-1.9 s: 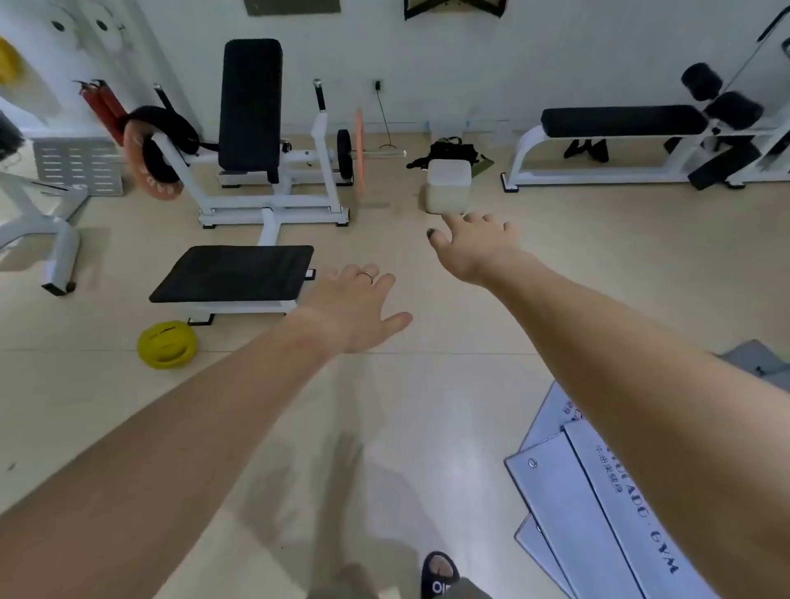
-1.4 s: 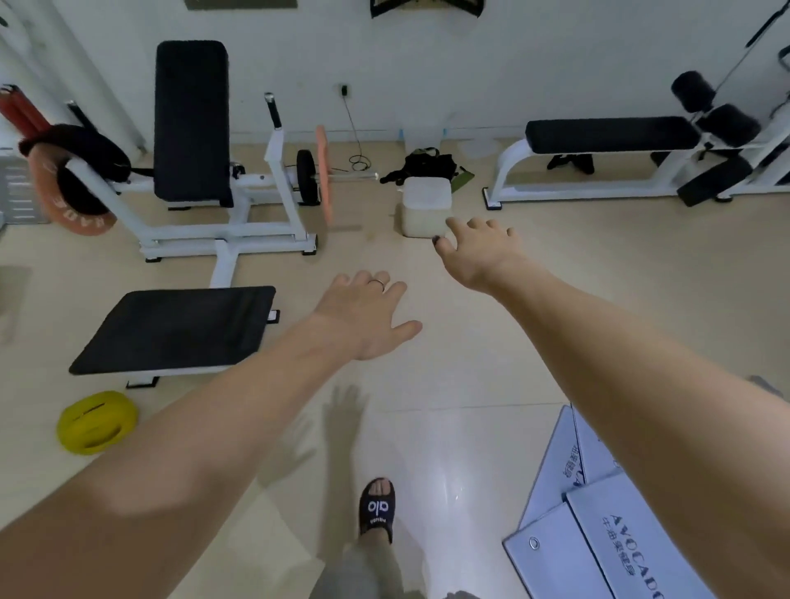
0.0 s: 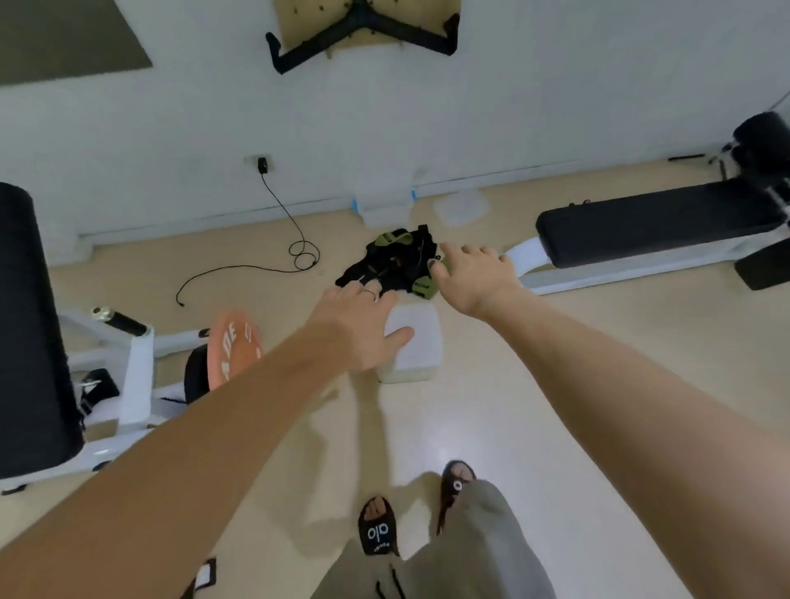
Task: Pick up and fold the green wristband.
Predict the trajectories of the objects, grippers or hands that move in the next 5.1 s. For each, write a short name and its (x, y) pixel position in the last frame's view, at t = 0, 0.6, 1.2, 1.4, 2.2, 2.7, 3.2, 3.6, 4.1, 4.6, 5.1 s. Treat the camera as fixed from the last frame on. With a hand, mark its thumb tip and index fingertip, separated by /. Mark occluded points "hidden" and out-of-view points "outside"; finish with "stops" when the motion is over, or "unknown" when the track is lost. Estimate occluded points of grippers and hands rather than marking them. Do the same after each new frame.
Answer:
green wristband: (393, 237) (393, 237) (393, 237) (393, 237) (393, 237) (400, 238) (399, 217) (395, 215) (395, 216) (403, 211) (400, 207)
green wristband: (425, 287) (425, 287) (425, 287) (425, 287) (425, 287) (440, 267) (430, 233) (407, 196) (411, 203) (412, 195) (415, 195)
left hand: (411, 327)/(394, 294) (402, 167)/(388, 160) (389, 121)/(382, 121) (403, 117)/(397, 114) (399, 227)/(393, 215) (393, 238)/(389, 231) (396, 213)/(397, 213) (395, 204)/(400, 202) (396, 203)/(403, 202) (400, 200)/(403, 203) (396, 200)/(391, 206)
right hand: (437, 261)/(445, 254) (413, 133)/(418, 141) (407, 105)/(411, 115) (418, 113)/(422, 124) (417, 255)/(422, 255) (423, 273)/(435, 274) (429, 227)/(433, 227) (401, 187)/(400, 185) (390, 194)/(406, 196) (396, 187)/(411, 189) (399, 184)/(414, 186)

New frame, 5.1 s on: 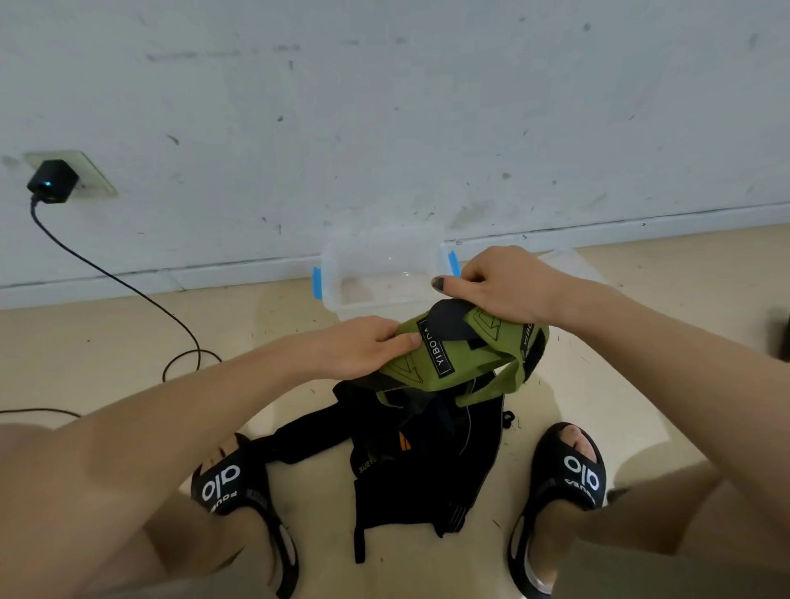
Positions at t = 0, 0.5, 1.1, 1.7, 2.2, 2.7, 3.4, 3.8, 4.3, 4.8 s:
green wristband: (432, 354) (424, 359) (436, 346) (366, 257) (377, 286) (368, 281) (349, 209) stops
green wristband: (509, 343) (513, 346) (508, 352) (442, 356) (436, 341) (438, 334) (411, 329) stops
black fabric wrap: (393, 414) (365, 419) (317, 491) stops
left hand: (420, 331)/(401, 358) (421, 321)/(413, 354) (392, 313)/(376, 355) (384, 259)/(396, 249) (363, 236)/(379, 225) (343, 227)/(358, 213) (339, 214)/(357, 198) (351, 215)/(368, 200) (352, 216)/(368, 203) (371, 224)/(369, 206)
right hand: (435, 279)/(490, 291) (437, 277)/(494, 290) (434, 236)/(495, 265) (403, 261)/(415, 246) (403, 260)/(398, 278) (407, 257)/(389, 272) (393, 247)/(381, 269) (398, 253)/(387, 274) stops

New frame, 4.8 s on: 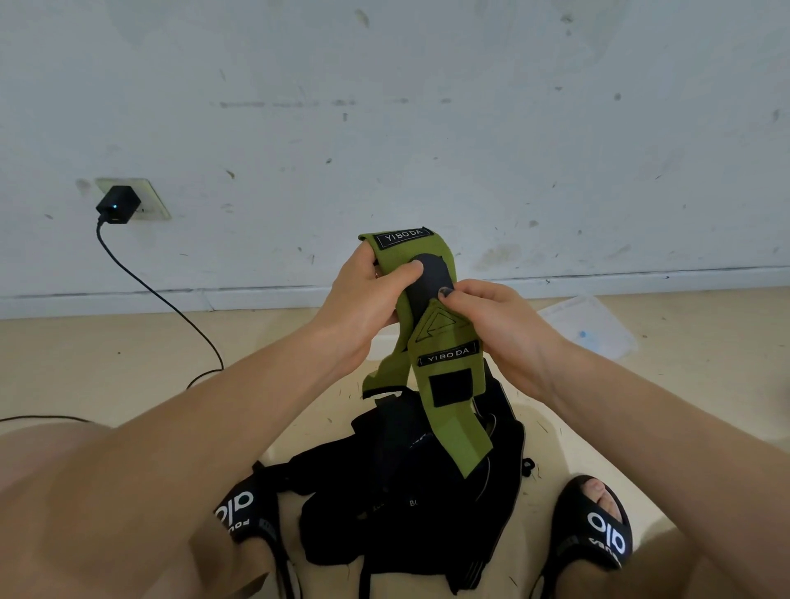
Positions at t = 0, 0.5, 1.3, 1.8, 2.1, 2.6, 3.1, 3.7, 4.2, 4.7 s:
green wristband: (402, 249) (390, 238) (388, 243) (375, 231) (406, 275) (457, 347) hidden hidden (409, 392) (416, 373)
green wristband: (448, 371) (434, 363) (429, 345) (427, 328) (435, 315) (418, 327) (413, 328) (430, 328) (420, 321) (426, 306)
left hand: (417, 264)/(415, 247) (402, 252)/(399, 236) (407, 245)/(415, 249) (399, 218)/(411, 228) (427, 257)/(433, 252) (418, 247)/(427, 243) (414, 250)/(427, 260) (419, 262)/(436, 269) (420, 261)/(391, 262) (427, 282)/(423, 258)
right hand: (440, 293)/(428, 308) (433, 274)/(444, 273) (437, 247)/(420, 278) (440, 249)/(422, 280) (456, 240)/(428, 263) (441, 258)/(432, 284) (431, 270)/(427, 289) (438, 273)/(426, 283) (443, 283)/(447, 273) (453, 269)/(460, 275)

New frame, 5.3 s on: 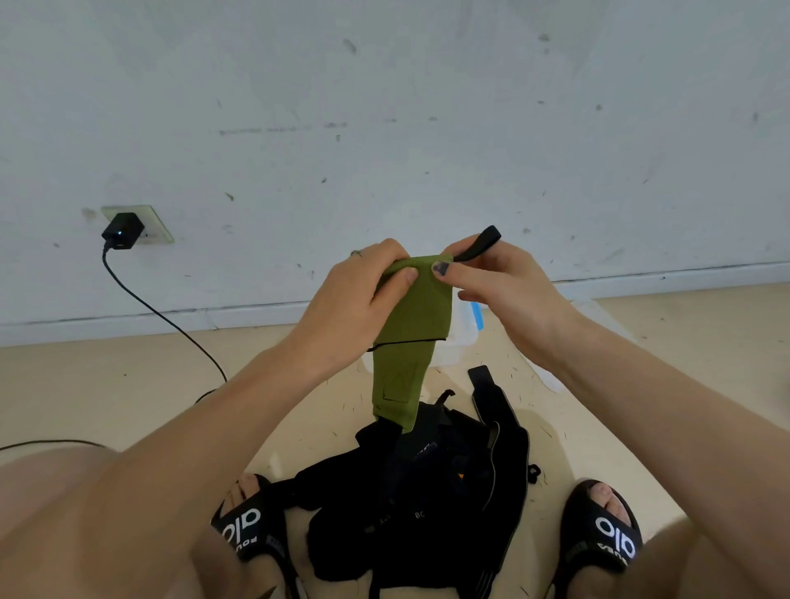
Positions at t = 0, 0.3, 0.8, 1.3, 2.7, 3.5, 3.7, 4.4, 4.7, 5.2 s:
green wristband: (400, 383) (409, 389) (404, 403) (403, 404) (429, 403) (415, 403) (446, 402) (433, 401) (449, 390) (397, 388)
green wristband: (417, 309) (424, 311) (415, 314) (402, 323) (414, 314) (418, 311) (423, 307) (421, 304) (428, 299) (418, 291)
left hand: (409, 268)/(407, 280) (414, 261)/(418, 260) (406, 257)/(425, 259) (415, 257)/(424, 252) (406, 261)/(417, 254) (411, 267)/(425, 256) (416, 256)/(426, 246) (413, 264)/(423, 247) (413, 257)/(425, 238) (404, 262)/(414, 247)
right hand: (441, 270)/(443, 262) (442, 260)/(442, 261) (444, 270)/(442, 221) (419, 296)/(429, 231) (432, 264)/(422, 255) (435, 263)/(428, 256) (436, 261)/(429, 249) (435, 253)/(424, 254) (436, 261)/(427, 251) (437, 251)/(426, 265)

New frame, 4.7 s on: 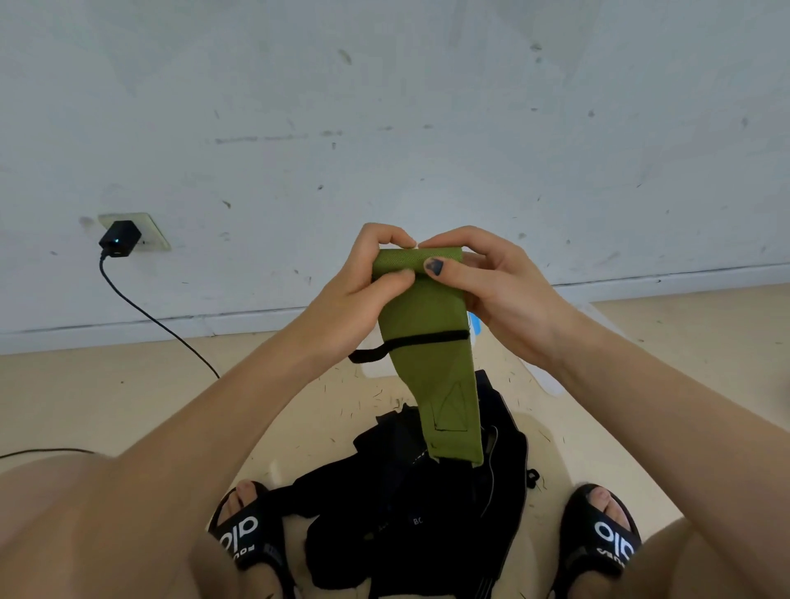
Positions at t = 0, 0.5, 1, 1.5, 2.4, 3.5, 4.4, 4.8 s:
green wristband: (444, 395) (392, 394) (377, 385) (394, 384) (430, 359) (422, 359) (414, 356) (414, 349)
green wristband: (422, 305) (413, 297) (412, 286) (419, 281) (420, 262) (420, 260) (412, 264) (424, 259)
left hand: (407, 264)/(419, 245) (398, 268)/(408, 254) (394, 262)/(402, 245) (402, 270)/(407, 252) (391, 247)/(402, 254) (403, 277)/(418, 239) (397, 279)/(406, 260) (411, 270)/(405, 251)
right hand: (430, 268)/(421, 257) (431, 258)/(420, 271) (426, 269)/(419, 268) (427, 261)/(416, 262) (433, 247)/(426, 253) (432, 258)/(424, 249) (421, 263)/(416, 236) (422, 272)/(419, 250)

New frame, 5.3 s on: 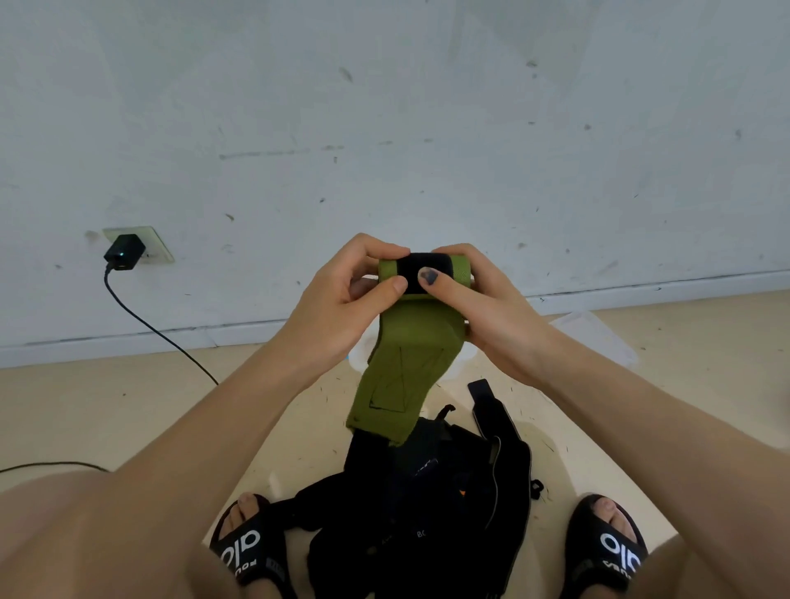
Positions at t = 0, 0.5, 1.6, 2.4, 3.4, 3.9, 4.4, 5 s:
green wristband: (410, 352) (406, 358) (409, 355) (411, 347) (417, 353) (421, 353) (419, 346) (419, 337)
left hand: (397, 280)/(406, 259) (401, 279)/(409, 257) (406, 295)/(412, 256) (402, 263)/(404, 242) (396, 255)/(411, 257) (406, 280)/(412, 258) (403, 290)/(403, 252) (407, 287)/(406, 248)

